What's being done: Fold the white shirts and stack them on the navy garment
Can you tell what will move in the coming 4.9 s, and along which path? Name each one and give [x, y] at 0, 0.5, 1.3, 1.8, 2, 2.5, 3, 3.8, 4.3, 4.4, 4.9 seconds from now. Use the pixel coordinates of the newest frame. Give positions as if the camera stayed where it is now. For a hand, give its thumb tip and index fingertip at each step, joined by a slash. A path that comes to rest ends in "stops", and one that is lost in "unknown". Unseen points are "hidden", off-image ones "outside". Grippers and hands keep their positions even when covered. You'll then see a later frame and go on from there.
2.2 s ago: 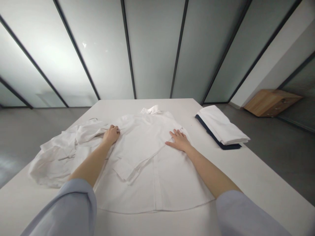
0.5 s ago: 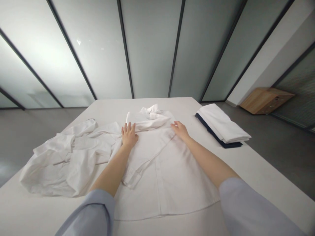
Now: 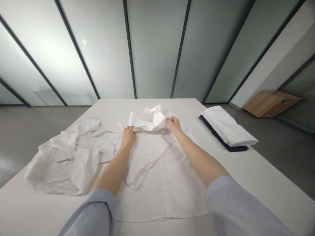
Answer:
white collared shirt: [157, 159] [158, 159] [158, 159] [158, 159] [159, 159] [159, 159] [158, 158] [159, 164] stops
left hand: [132, 132]/[135, 127] [131, 134]/[135, 129] [130, 133]/[133, 129] [131, 133]/[134, 129] [131, 133]/[134, 129] [128, 134]/[132, 131] [136, 132]/[135, 127] [133, 122]/[132, 124] [138, 128]/[134, 127] [142, 132]/[136, 129] [143, 135]/[138, 127]
right hand: [167, 118]/[169, 122] [179, 129]/[175, 128] [183, 131]/[182, 137] [167, 155]/[165, 145] [168, 152]/[165, 147] [196, 146]/[193, 142] [185, 139]/[182, 136] [183, 145]/[182, 143] [180, 139]/[180, 136] [177, 138]/[176, 132] [174, 139]/[175, 132]

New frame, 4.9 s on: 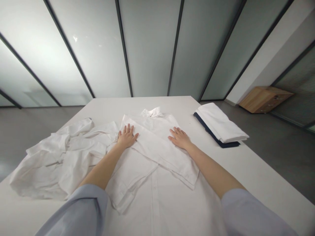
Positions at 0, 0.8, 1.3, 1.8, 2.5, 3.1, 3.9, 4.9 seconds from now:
white collared shirt: [155, 161] [154, 164] [156, 170] [155, 172] [155, 169] [155, 170] [153, 148] [151, 141]
left hand: [137, 134]/[133, 127] [144, 135]/[142, 129] [143, 127]/[141, 125] [141, 124]/[141, 120] [148, 128]/[148, 123] [151, 136]/[147, 131] [150, 136]/[145, 133] [141, 145]/[141, 143]
right hand: [169, 137]/[170, 130] [162, 133]/[163, 127] [165, 128]/[165, 126] [163, 123]/[162, 121] [159, 126]/[160, 121] [158, 130]/[160, 124] [158, 129]/[161, 124] [164, 143]/[164, 140]

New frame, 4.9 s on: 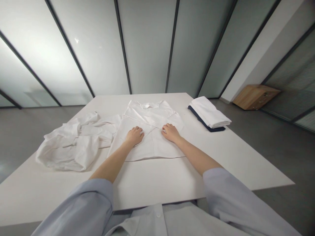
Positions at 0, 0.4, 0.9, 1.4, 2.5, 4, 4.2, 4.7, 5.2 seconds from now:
white collared shirt: [151, 130] [151, 129] [150, 130] [151, 126] [150, 125] [153, 136] [154, 140] [154, 133] [153, 134]
left hand: [142, 133]/[142, 132] [142, 135]/[142, 132] [145, 135]/[143, 136] [151, 138]/[147, 131] [148, 144]/[151, 143] [127, 132]/[130, 131] [124, 131]/[129, 129] [126, 118]/[126, 116] [132, 116]/[132, 112]
right hand: [162, 131]/[162, 130] [164, 133]/[162, 130] [164, 133]/[164, 132] [161, 133]/[162, 129] [157, 147]/[157, 142] [179, 129]/[177, 129] [185, 130]/[181, 130] [180, 115]/[181, 115] [174, 115]/[173, 113]

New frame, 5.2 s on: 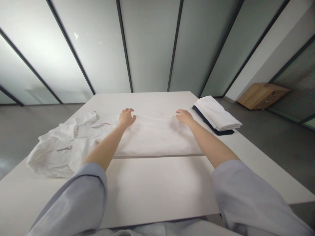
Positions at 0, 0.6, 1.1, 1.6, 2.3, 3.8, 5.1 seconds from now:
white collared shirt: [155, 135] [155, 136] [152, 132] [156, 132] [154, 133] [155, 124] [151, 129]
left hand: [133, 116]/[133, 111] [125, 122]/[125, 120] [122, 117]/[122, 118] [140, 117]/[137, 112] [145, 125]/[138, 119] [150, 129]/[146, 124] [163, 140]/[158, 137]
right hand: [178, 116]/[177, 113] [184, 120]/[182, 120] [182, 112]/[181, 111] [174, 113]/[176, 110] [164, 122]/[167, 118] [161, 128]/[164, 123] [166, 127]/[165, 126]

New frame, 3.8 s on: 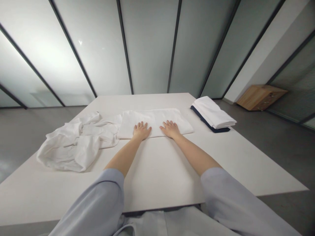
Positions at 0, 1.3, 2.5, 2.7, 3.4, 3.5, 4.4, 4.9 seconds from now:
white collared shirt: [155, 123] [151, 128] [160, 137] [160, 137] [158, 139] [158, 139] [155, 134] [155, 110]
left hand: [151, 128]/[146, 124] [163, 138]/[158, 135] [144, 125]/[141, 121] [141, 123]/[135, 118] [142, 126]/[142, 124] [143, 129]/[143, 124] [139, 118]/[137, 115] [136, 101]/[135, 96]
right hand: [161, 127]/[164, 123] [165, 126]/[164, 125] [175, 123]/[175, 124] [174, 124]/[175, 121] [174, 127]/[169, 121] [174, 128]/[170, 121] [178, 120]/[174, 117] [177, 101]/[176, 97]

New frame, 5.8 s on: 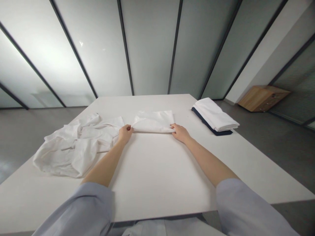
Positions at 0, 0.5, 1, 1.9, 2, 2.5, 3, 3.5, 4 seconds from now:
white collared shirt: [154, 122] [153, 121] [153, 123] [154, 123] [154, 123] [156, 125] [154, 128] [154, 127] [151, 128]
left hand: [132, 128]/[133, 128] [131, 122]/[132, 122] [128, 127]/[128, 123] [138, 134]/[135, 122] [137, 134]/[135, 123] [137, 132]/[139, 128] [135, 125]/[134, 129] [152, 129]/[150, 122] [141, 127]/[135, 120]
right hand: [174, 133]/[170, 128] [174, 129]/[174, 125] [174, 130]/[173, 126] [173, 128]/[171, 127] [173, 128]/[171, 127] [174, 132]/[172, 129] [173, 126]/[173, 126] [161, 126]/[161, 120] [156, 129]/[162, 125]

